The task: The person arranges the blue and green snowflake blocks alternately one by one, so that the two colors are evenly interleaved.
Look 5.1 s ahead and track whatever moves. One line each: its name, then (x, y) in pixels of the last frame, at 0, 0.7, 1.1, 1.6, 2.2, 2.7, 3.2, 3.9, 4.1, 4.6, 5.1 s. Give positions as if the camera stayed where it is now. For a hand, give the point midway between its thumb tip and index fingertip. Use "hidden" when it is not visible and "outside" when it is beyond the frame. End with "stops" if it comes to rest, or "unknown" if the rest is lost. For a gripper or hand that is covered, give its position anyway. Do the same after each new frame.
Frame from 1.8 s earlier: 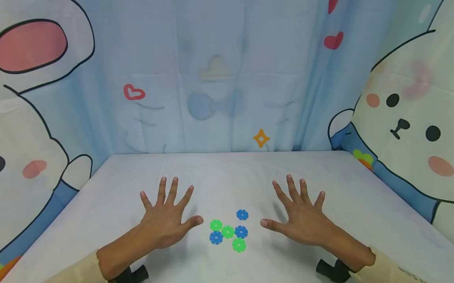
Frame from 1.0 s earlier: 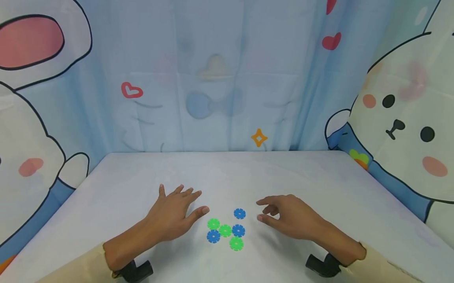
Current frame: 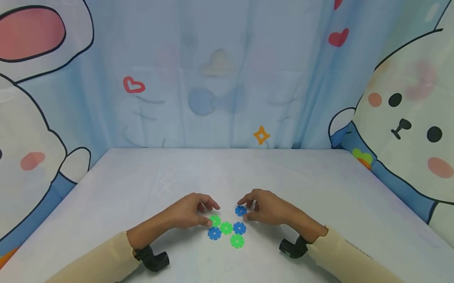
green snowflake block: (215, 221) (215, 221) (216, 220) (215, 220) (211, 218) (210, 213) (211, 215) (196, 169) (192, 170) (188, 181) (188, 183)
blue snowflake block: (240, 211) (242, 213) (243, 217) (245, 217) (244, 218) (244, 218) (244, 218) (222, 175) (209, 170) (200, 180) (198, 182)
left hand: (229, 214) (228, 216) (227, 217) (226, 218) (223, 217) (224, 212) (224, 213) (209, 169) (205, 169) (201, 178) (201, 181)
right hand: (254, 209) (253, 212) (254, 216) (256, 216) (254, 218) (256, 219) (255, 218) (232, 177) (221, 171) (212, 177) (210, 181)

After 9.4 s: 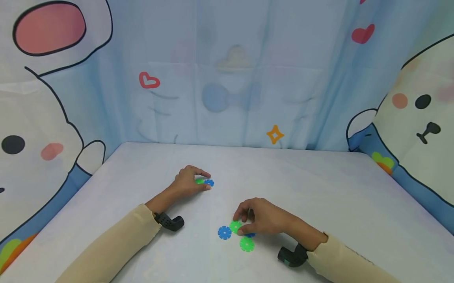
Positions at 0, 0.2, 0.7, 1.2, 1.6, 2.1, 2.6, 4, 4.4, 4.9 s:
green snowflake block: (236, 226) (235, 227) (235, 228) (232, 230) (233, 230) (234, 230) (235, 227) (220, 181) stops
right hand: (249, 225) (249, 225) (250, 225) (245, 228) (243, 229) (244, 230) (246, 226) (233, 180) stops

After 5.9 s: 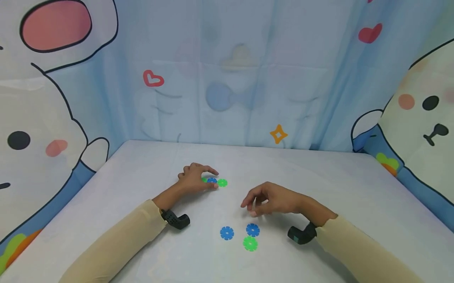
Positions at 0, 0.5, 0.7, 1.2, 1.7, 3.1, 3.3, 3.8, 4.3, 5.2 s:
blue snowflake block: (253, 230) (253, 230) (253, 230) (251, 228) (252, 228) (247, 208) (242, 189) (232, 179) stops
right hand: (257, 207) (262, 222) (262, 224) (262, 226) (263, 226) (259, 205) (253, 189) (244, 178) stops

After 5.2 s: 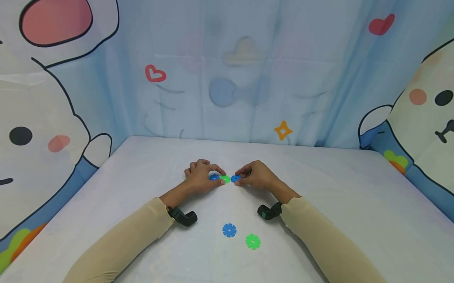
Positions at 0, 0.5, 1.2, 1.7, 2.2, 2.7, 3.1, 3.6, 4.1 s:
left hand: (237, 176) (237, 176) (237, 176) (237, 176) (237, 177) (245, 177) stops
right hand: (248, 178) (248, 178) (250, 177) (251, 173) (258, 190) (262, 237) (263, 242) stops

